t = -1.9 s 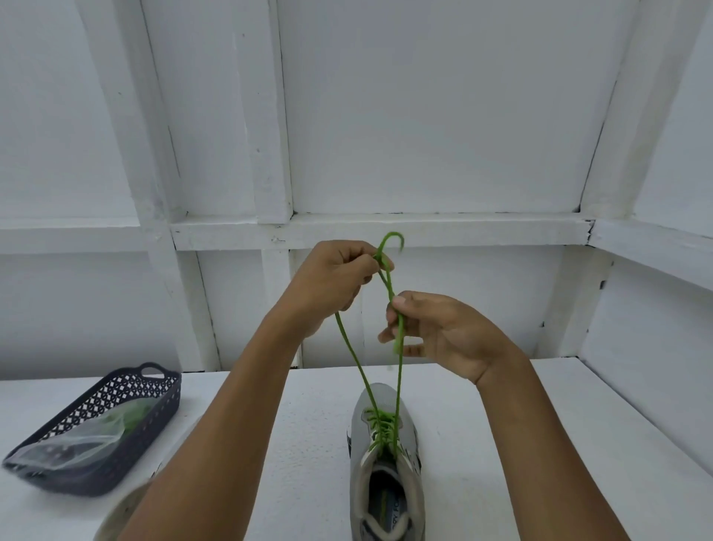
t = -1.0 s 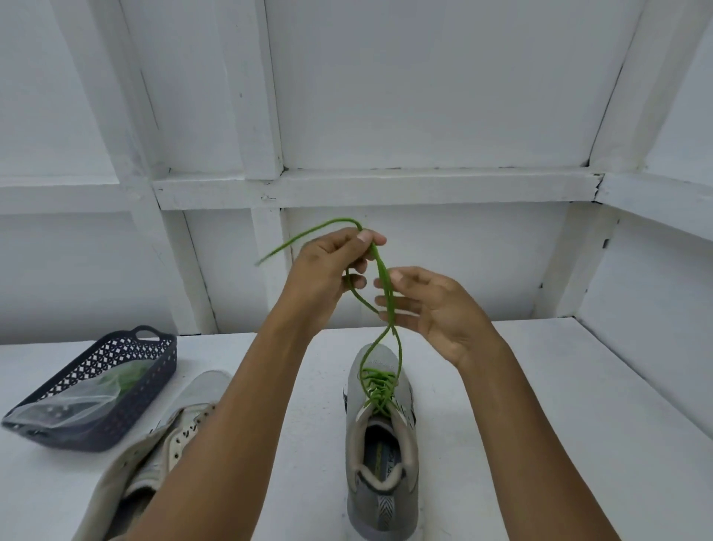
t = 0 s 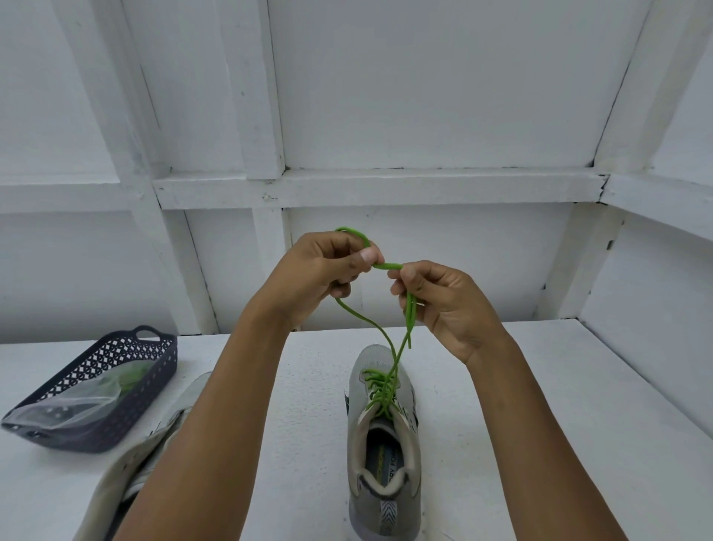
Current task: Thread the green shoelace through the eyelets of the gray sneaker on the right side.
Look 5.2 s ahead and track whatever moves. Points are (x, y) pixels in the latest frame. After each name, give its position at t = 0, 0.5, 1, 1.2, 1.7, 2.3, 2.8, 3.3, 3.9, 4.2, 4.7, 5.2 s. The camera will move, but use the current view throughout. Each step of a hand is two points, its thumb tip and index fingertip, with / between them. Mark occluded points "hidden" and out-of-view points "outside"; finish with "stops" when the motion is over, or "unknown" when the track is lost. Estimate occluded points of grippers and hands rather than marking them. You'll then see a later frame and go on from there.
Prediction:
green shoelace: (388, 332) (386, 333) (384, 331) (385, 353) (380, 397) (379, 397) (381, 399) (383, 394) (384, 386) stops
left hand: (378, 257)/(378, 264) (383, 267)/(379, 261) (342, 239)/(355, 252) (315, 258)/(323, 272) (334, 387)/(324, 376) (348, 403)/(355, 407) (337, 406)/(334, 411) (345, 340)/(343, 379) (377, 357)/(387, 345) (367, 351)/(371, 340) (370, 366)/(386, 360) (369, 368)/(373, 365)
right hand: (402, 271)/(388, 278) (408, 251)/(383, 277) (437, 262)/(436, 265) (450, 290)/(442, 295) (417, 390)/(424, 398) (413, 374)/(419, 382) (433, 394)/(439, 398) (433, 343)/(434, 376) (390, 362)/(379, 345) (389, 357)/(384, 335) (375, 365)/(381, 360) (391, 361)/(394, 360)

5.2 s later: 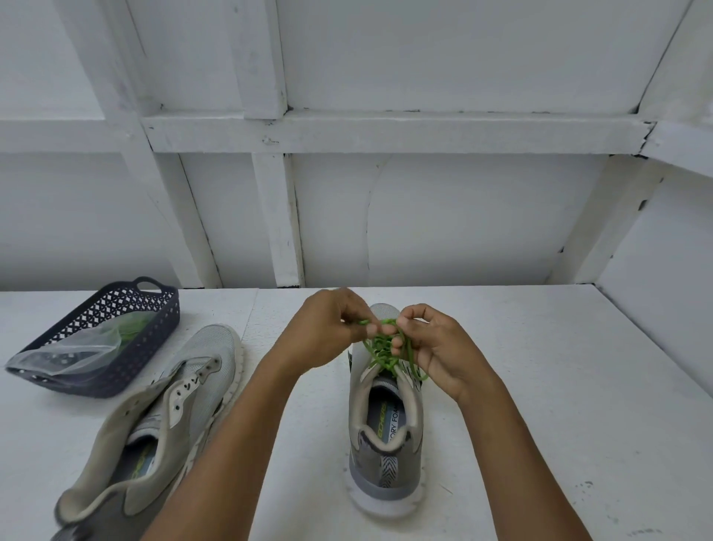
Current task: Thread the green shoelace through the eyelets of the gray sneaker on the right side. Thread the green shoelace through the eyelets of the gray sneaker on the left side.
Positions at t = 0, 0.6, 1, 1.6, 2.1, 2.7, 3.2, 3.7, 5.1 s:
green shoelace: (385, 344) (388, 337) (387, 348) (384, 360) (353, 387) (394, 376) stops
green shoelace: (133, 326) (133, 326) (133, 326) (133, 326) (133, 326) (97, 329) (67, 331) (99, 336) (143, 280)
clear plastic bag: (81, 349) (81, 349) (81, 349) (81, 349) (81, 349) (97, 351) (90, 324) (115, 328) (120, 284)
left hand: (373, 327)/(377, 323) (369, 313)/(360, 326) (305, 314)/(298, 343) (313, 328)/(313, 349) (309, 391)/(311, 411) (40, 386)/(50, 369) (26, 310)/(36, 316) (16, 288)/(29, 277) (53, 265)/(49, 291)
right hand: (396, 320)/(401, 319) (423, 294)/(416, 311) (443, 317)/(442, 331) (436, 341)/(428, 340) (370, 350)/(362, 358) (124, 384)/(119, 391) (44, 331)/(30, 327) (84, 329)/(89, 312) (118, 280)/(114, 281)

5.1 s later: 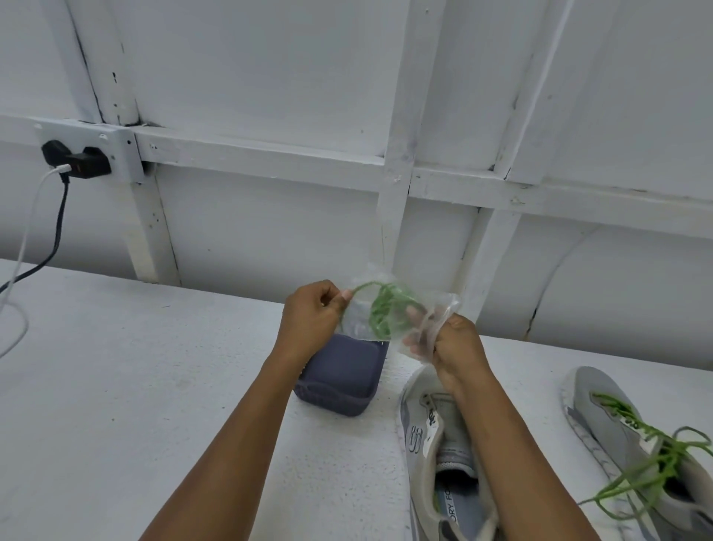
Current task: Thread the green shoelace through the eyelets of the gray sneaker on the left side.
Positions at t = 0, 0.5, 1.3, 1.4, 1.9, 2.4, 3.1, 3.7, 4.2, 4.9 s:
green shoelace: (387, 309) (422, 319) (460, 333) (455, 332) (459, 327) (411, 381) (444, 399) (430, 412) (417, 442) (402, 417)
gray sneaker: (449, 460) (449, 460) (449, 460) (449, 460) (449, 460) (465, 486) (532, 536) stops
clear plastic bag: (390, 312) (384, 332) (359, 352) (363, 360) (379, 349) stops
left hand: (349, 288)/(339, 310) (378, 343)/(370, 309) (343, 329)/(361, 310) (399, 336)/(400, 311) (417, 299)/(423, 314) (413, 321)/(423, 311) (474, 379)/(461, 380) (465, 385)/(462, 399) (502, 407)/(500, 413) (466, 434)/(458, 438)
right hand: (407, 311)/(400, 311) (432, 312)/(425, 319) (479, 322)/(470, 328) (474, 321)/(467, 328) (481, 331)/(465, 334) (500, 423)/(496, 416) (532, 424)/(526, 401) (525, 394)/(523, 413) (508, 409)/(510, 420) (506, 448)/(500, 450)

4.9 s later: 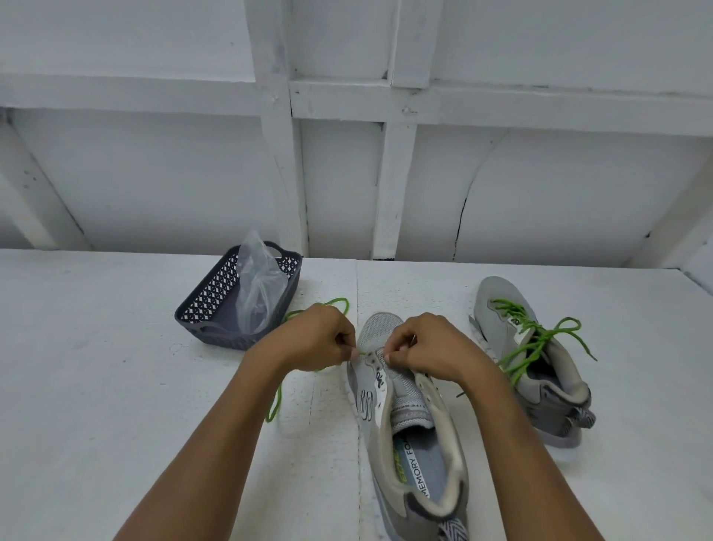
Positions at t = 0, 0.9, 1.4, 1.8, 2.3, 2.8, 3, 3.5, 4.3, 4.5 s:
green shoelace: (306, 346) (308, 329) (313, 323) (344, 346) (313, 325) (315, 326) (315, 327) (313, 322) (391, 349) (388, 350)
left hand: (356, 351)/(350, 355) (382, 347)/(371, 347) (391, 329)/(395, 331) (396, 264)/(397, 268) (397, 353)/(398, 353) (395, 347)/(396, 351) (400, 348)/(396, 351) (404, 336)/(399, 339) (370, 325)/(394, 331) (372, 325)/(394, 331)
right hand: (391, 358)/(385, 360) (380, 354)/(376, 357) (398, 350)/(410, 343) (419, 354)/(423, 364) (421, 353)/(420, 365) (421, 351)/(411, 354) (422, 352)/(414, 358) (430, 340)/(422, 342) (448, 298)/(452, 310) (410, 347)/(430, 368)

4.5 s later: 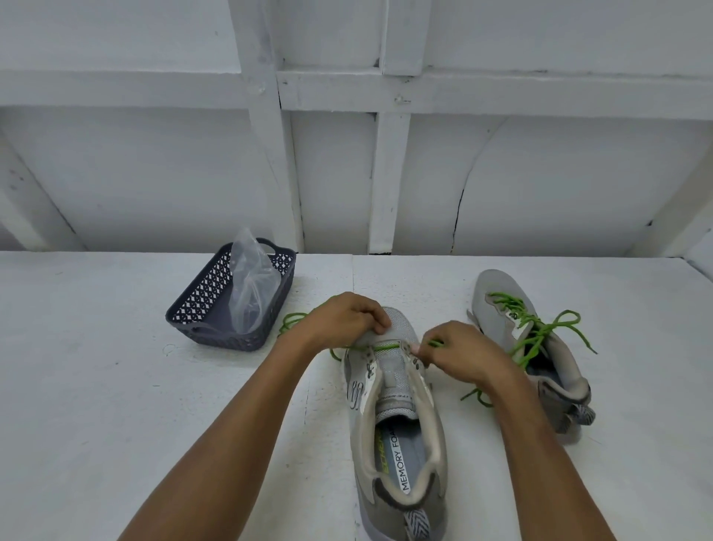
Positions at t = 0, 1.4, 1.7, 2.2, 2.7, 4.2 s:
green shoelace: (384, 347) (375, 350) (368, 349) (348, 315) (390, 344) (391, 349)
left hand: (367, 322)/(391, 327) (367, 317)/(390, 322) (363, 312)/(370, 306) (316, 255)/(315, 272) (369, 359)/(359, 339) (390, 305)/(395, 322)
right hand: (407, 344)/(428, 365) (426, 304)/(439, 322) (405, 343)/(415, 350) (417, 340)/(421, 343) (440, 310)/(440, 312) (412, 313)/(406, 334)

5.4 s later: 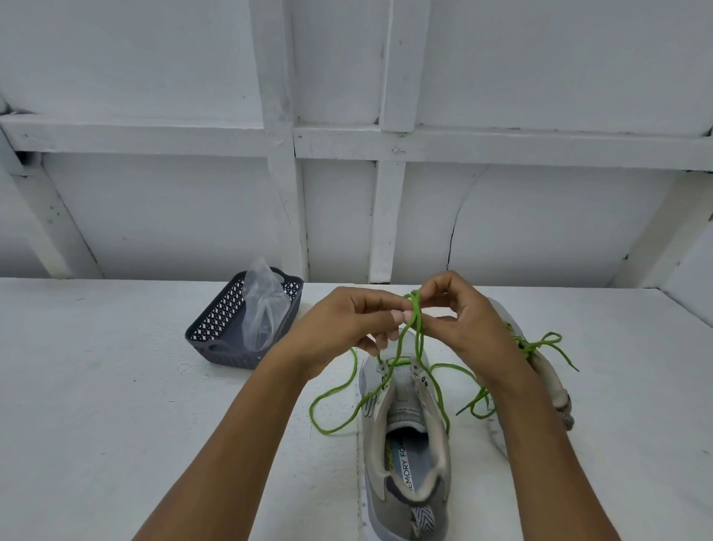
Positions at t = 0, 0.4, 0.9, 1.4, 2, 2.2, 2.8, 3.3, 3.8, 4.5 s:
green shoelace: (405, 346) (403, 350) (408, 344) (408, 343) (391, 319) (379, 302) (378, 286) (375, 330) (399, 313) (399, 290)
left hand: (402, 319)/(414, 315) (402, 318)/(391, 323) (378, 324)/(430, 297) (426, 358)/(424, 344) (380, 246)/(384, 271) (368, 215)/(398, 223) (361, 222)/(381, 198) (358, 312)/(352, 328) (400, 330)/(423, 297) (380, 254)/(395, 235)
right hand: (402, 313)/(418, 297) (395, 318)/(383, 311) (407, 300)/(407, 323) (407, 295)/(416, 312) (401, 329)/(419, 343) (395, 344)/(414, 353) (371, 369)/(388, 388) (403, 321)/(421, 352) (417, 283)/(426, 320) (406, 327)/(427, 355)

